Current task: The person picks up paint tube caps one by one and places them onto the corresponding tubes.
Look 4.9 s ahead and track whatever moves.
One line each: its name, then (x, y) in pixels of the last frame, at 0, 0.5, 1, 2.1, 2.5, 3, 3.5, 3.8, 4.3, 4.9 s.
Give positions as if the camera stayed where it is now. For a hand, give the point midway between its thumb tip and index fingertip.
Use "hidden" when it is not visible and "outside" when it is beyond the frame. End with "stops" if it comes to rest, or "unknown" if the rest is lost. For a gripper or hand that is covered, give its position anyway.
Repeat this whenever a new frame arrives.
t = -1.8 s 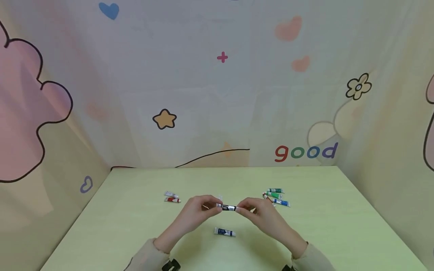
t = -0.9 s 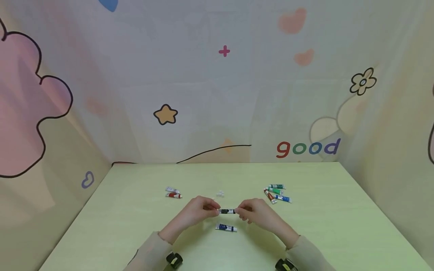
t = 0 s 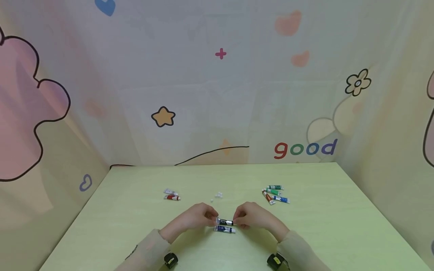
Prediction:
red paint tube: (172, 198) (172, 198) (172, 198) (173, 198) (174, 198) (172, 199) (174, 197) (176, 193) (180, 161) (191, 139)
small white cap: (212, 201) (212, 201) (212, 201) (212, 201) (212, 201) hidden hidden hidden (226, 161) (242, 135)
left hand: (220, 216) (217, 218) (217, 220) (186, 192) (178, 193) (177, 195) (179, 195) (181, 190) (185, 161) (194, 142)
right hand: (235, 216) (234, 217) (234, 218) (233, 202) (220, 196) (213, 199) (214, 199) (216, 192) (227, 160) (242, 135)

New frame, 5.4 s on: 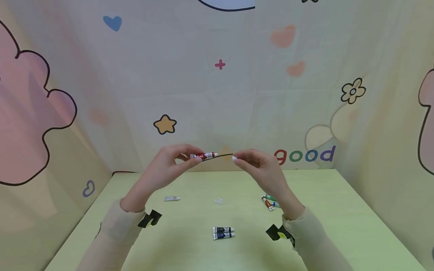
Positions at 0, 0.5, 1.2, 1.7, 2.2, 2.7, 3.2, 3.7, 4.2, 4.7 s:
red paint tube: (205, 156) (214, 173) (213, 183) (213, 189) (214, 193) (214, 193) (214, 194) (216, 196) stops
small white cap: (234, 158) (233, 173) (228, 184) (228, 190) (228, 191) (228, 192) (228, 195) (229, 195) hidden hidden
left hand: (206, 158) (214, 173) (215, 181) (216, 188) (217, 191) (216, 191) (216, 193) (219, 195) (222, 194) (222, 191)
right hand: (236, 159) (235, 171) (230, 183) (229, 188) (229, 189) (228, 190) (229, 192) stops

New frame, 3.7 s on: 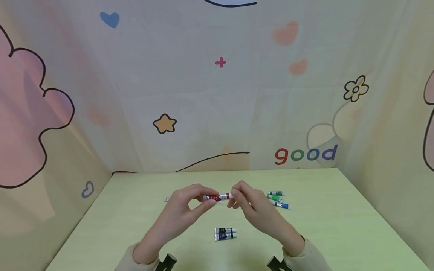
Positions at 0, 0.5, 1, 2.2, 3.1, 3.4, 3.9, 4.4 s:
red paint tube: (218, 197) (221, 197) (220, 196) (225, 215) (225, 223) stops
small white cap: (231, 196) hidden hidden hidden hidden hidden hidden (233, 223)
left hand: (220, 196) (224, 195) (223, 192) (221, 210) (219, 216) (220, 217) (220, 218) (206, 199)
right hand: (232, 192) (233, 194) (232, 194) (235, 210) (235, 218) (236, 218) (236, 218) (237, 212)

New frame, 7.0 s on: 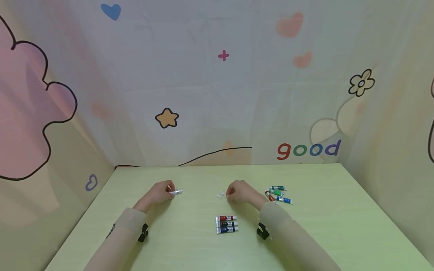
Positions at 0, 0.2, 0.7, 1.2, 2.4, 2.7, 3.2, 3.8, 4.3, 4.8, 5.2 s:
white paint tube: (176, 193) (175, 192) (188, 189) (202, 183) (213, 168) (216, 169) (215, 173) (215, 178) (217, 179) (220, 180) (221, 183)
small white cap: (226, 196) (228, 195) (231, 193) (230, 183) (231, 165) (230, 167) (228, 172) (227, 176) (229, 178) hidden hidden
left hand: (180, 190) (179, 189) (192, 187) (206, 180) (215, 166) (218, 169) (217, 172) (218, 176) (220, 178) (224, 178) (224, 180)
right hand: (229, 194) (231, 192) (234, 189) (233, 180) (233, 164) (232, 167) (229, 171) (228, 175) (229, 177) (232, 177) (233, 179)

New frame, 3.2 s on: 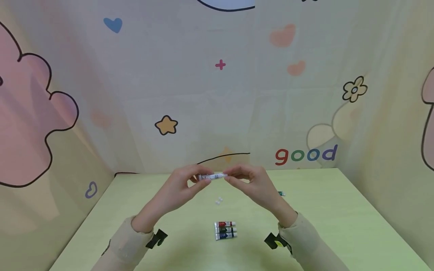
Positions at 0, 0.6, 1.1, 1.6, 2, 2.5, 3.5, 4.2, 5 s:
white paint tube: (213, 177) (213, 181) (215, 183) (217, 184) (218, 186) (219, 188) (218, 189) (218, 191) (221, 192)
small white cap: (226, 176) (225, 180) (227, 182) hidden hidden hidden (231, 187) (230, 189) hidden
left hand: (215, 177) (216, 180) (219, 182) (222, 182) (223, 185) (223, 186) (222, 187) (221, 189) (224, 190)
right hand: (227, 175) (226, 179) (228, 181) (230, 181) (231, 183) (231, 184) (231, 186) stops

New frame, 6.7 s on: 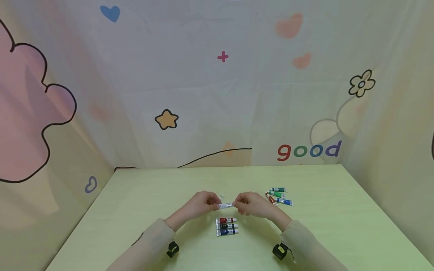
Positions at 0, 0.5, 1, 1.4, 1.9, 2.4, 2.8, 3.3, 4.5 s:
white paint tube: (226, 205) (226, 210) (226, 213) stops
left hand: (222, 201) (222, 207) (222, 208) (222, 208) (222, 209) (223, 208) (223, 208) (217, 206) (199, 206)
right hand: (235, 201) (235, 206) (234, 208) (234, 209) (234, 209) (234, 208) (234, 208) (239, 206) (269, 198)

